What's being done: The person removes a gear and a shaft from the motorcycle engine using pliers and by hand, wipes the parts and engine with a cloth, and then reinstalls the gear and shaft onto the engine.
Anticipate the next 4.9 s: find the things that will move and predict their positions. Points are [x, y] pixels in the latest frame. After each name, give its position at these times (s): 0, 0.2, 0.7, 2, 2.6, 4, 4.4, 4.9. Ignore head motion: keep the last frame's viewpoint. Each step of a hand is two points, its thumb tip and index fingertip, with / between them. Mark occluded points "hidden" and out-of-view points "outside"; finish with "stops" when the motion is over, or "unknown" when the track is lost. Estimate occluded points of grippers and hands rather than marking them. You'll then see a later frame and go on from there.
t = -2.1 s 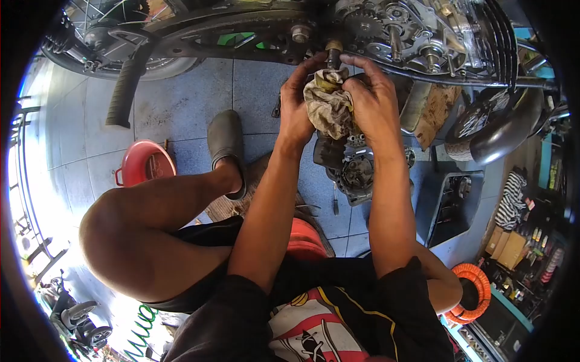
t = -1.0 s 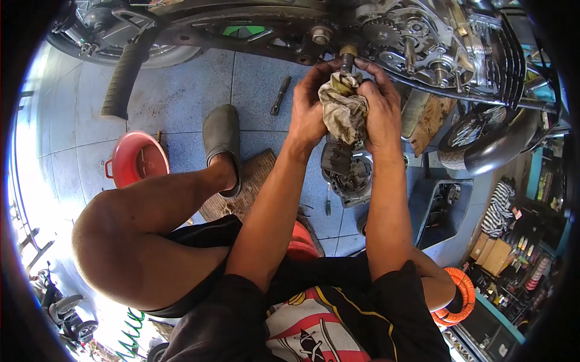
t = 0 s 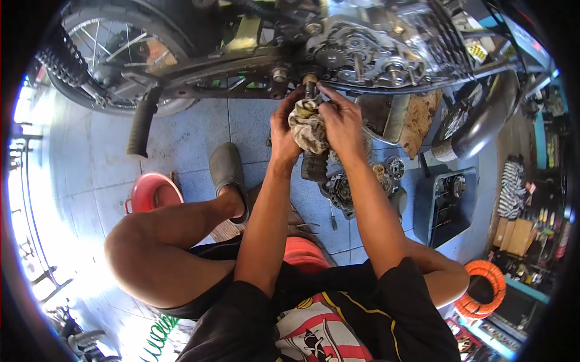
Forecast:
dirty yellowish cloth rag: [308, 126] [306, 130] [207, 155] hidden [346, 171] [312, 191] [304, 175] [314, 173]
left hand: [316, 115]/[306, 92] [304, 115]/[292, 113] [176, 128]/[181, 113] [308, 93]/[292, 83] [334, 169]/[344, 138] [307, 196]/[298, 161] [309, 178]/[298, 158] [327, 178]/[313, 161]
right hand: [324, 105]/[321, 90] [331, 117]/[335, 105] [236, 280]/[260, 225] [352, 169]/[352, 164] [335, 192]/[374, 145] [305, 246]/[322, 189] [402, 90]/[387, 108] [391, 81]/[386, 81]

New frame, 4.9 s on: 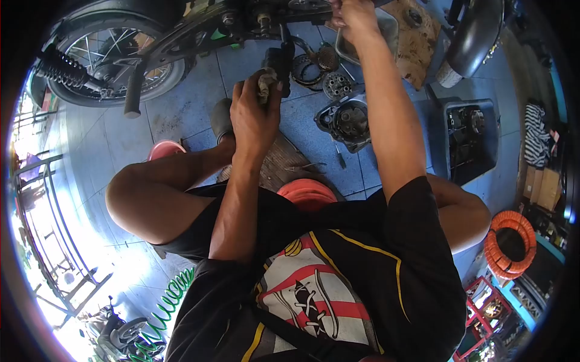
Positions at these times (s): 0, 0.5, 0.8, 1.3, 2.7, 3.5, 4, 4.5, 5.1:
dirty yellowish cloth rag: [266, 83] [223, 90] [274, 58] [148, 221] [217, 67] [138, 130] [139, 125] [133, 118] [326, 119]
left hand: [278, 84]/[264, 75] [218, 78]/[216, 62] [200, 60]/[189, 60] unknown
right hand: outside [321, 46]/[313, 60] [246, 139]/[247, 130] [218, 305]/[202, 262] [244, 144]/[235, 131] [301, 114]/[300, 105] [387, 104]/[389, 109] [297, 141]/[296, 135] [301, 150]/[300, 147]

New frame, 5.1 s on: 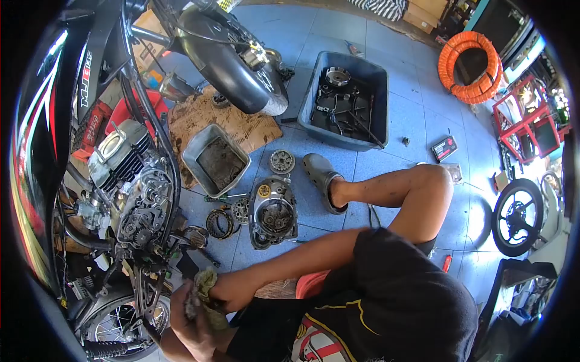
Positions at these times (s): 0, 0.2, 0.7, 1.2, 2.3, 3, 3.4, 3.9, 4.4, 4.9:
dirty yellowish cloth rag: [208, 297] [199, 299] hidden hidden hidden [274, 259] [265, 247] [271, 251] [278, 256] [280, 229]
shiny metal sleeve bushing: hidden hidden hidden hidden [305, 57] [301, 180] [310, 163] [294, 171] [286, 171] [303, 165]
left hand: [186, 303]/[177, 287] [192, 303]/[184, 290] [256, 224]/[253, 220] [281, 208]/[279, 207] [259, 241]/[248, 243] [266, 246]/[262, 248] [274, 221]/[273, 223] [264, 217]/[262, 217] [267, 241]/[262, 240] [271, 225]/[265, 222]
right hand: [220, 315]/[227, 307] [272, 250]/[264, 240] [356, 72]/[357, 70] [341, 78]/[341, 74] [306, 54]/[306, 57] [309, 179]/[295, 168] [317, 162]/[303, 155] [300, 168]/[286, 162] [295, 169]/[280, 162] [313, 163]/[300, 156]

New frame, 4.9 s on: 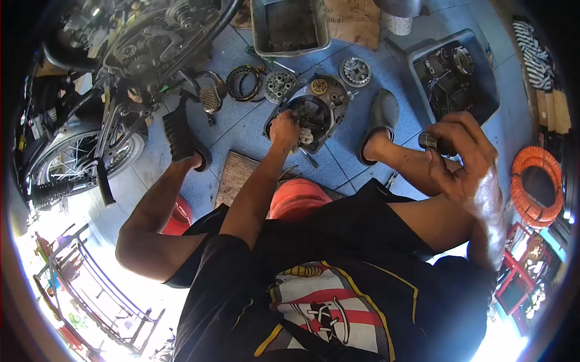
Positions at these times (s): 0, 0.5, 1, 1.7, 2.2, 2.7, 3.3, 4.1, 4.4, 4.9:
dirty yellowish cloth rag: [304, 137] [280, 143] [280, 145] [278, 142] [307, 142] [264, 160] [229, 144] [165, 115] [174, 144] [230, 157]
shiny metal sleeve bushing: [429, 141] [434, 141] [429, 142] [427, 144] [430, 143] [431, 158] [435, 157] [409, 138] [413, 131] [432, 150]
small metal washer: hidden hidden hidden hidden [299, 115] hidden hidden [152, 67] [192, 97] hidden
left hand: [299, 125]/[295, 118] [309, 125]/[308, 128] [312, 126]/[311, 118] [307, 126]/[304, 125] [313, 120]/[312, 113] [299, 133]/[298, 124] [291, 123]/[288, 116] [148, 77]/[147, 74] [176, 102]/[177, 94] [289, 140]/[288, 135]
right hand: [439, 152]/[438, 131] [445, 152]/[443, 132] [439, 153]/[437, 132] [433, 154]/[437, 137] [442, 153]/[444, 131] [446, 159]/[431, 146] [449, 135]/[433, 139] [416, 115]/[408, 121] [420, 113]/[415, 119] [443, 134]/[437, 128]

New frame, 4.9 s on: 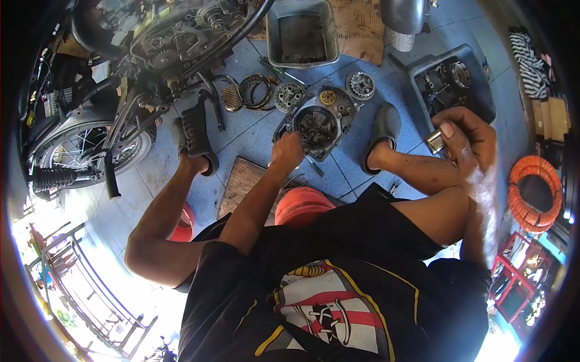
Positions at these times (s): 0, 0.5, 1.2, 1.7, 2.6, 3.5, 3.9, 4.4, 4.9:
dirty yellowish cloth rag: [246, 156] [268, 168] [237, 181] [219, 189] stops
shiny metal sleeve bushing: [436, 141] [456, 148] [450, 135] [458, 138] [463, 147] [439, 134] stops
left hand: [299, 147]/[297, 142] [278, 163]/[269, 155] [229, 170]/[222, 169] [308, 131]/[306, 129] [305, 101]/[304, 94] [185, 55]/[171, 56] [182, 46]/[174, 54] [183, 43]/[177, 50] [188, 43]/[178, 41]
right hand: [444, 126]/[438, 124] [464, 135]/[456, 133] [461, 120]/[452, 120] [468, 128]/[461, 128] [476, 134]/[468, 132] [450, 120]/[447, 122] stops

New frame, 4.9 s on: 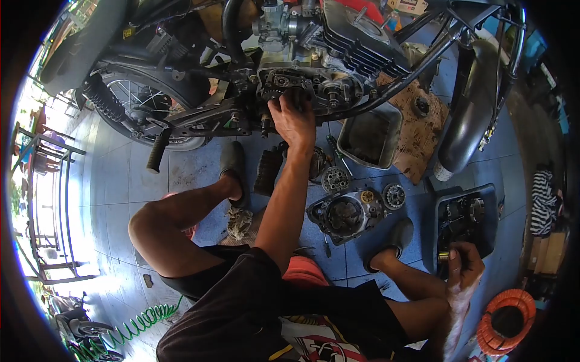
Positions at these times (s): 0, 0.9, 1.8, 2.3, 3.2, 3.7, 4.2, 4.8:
dirty yellowish cloth rag: [238, 223] [238, 223] [238, 223] [238, 223] [236, 222] [235, 221] [336, 238] [420, 252]
shiny metal sleeve bushing: [444, 256] [444, 256] [411, 248] [296, 112] [300, 96] [300, 96] hidden hidden
left hand: [304, 100]/[298, 93] [303, 98]/[298, 93] [406, 245]/[413, 227] [299, 109]/[298, 113] [206, 148]/[210, 148] [252, 213]/[244, 213] [336, 222]/[335, 226] [416, 238]/[415, 237]
right hand: [454, 249]/[455, 247] [454, 249]/[455, 247] [425, 255]/[431, 248] [427, 260]/[433, 254] [425, 263]/[433, 253] [413, 268]/[425, 249] [397, 276]/[412, 263] [401, 290]/[408, 283]

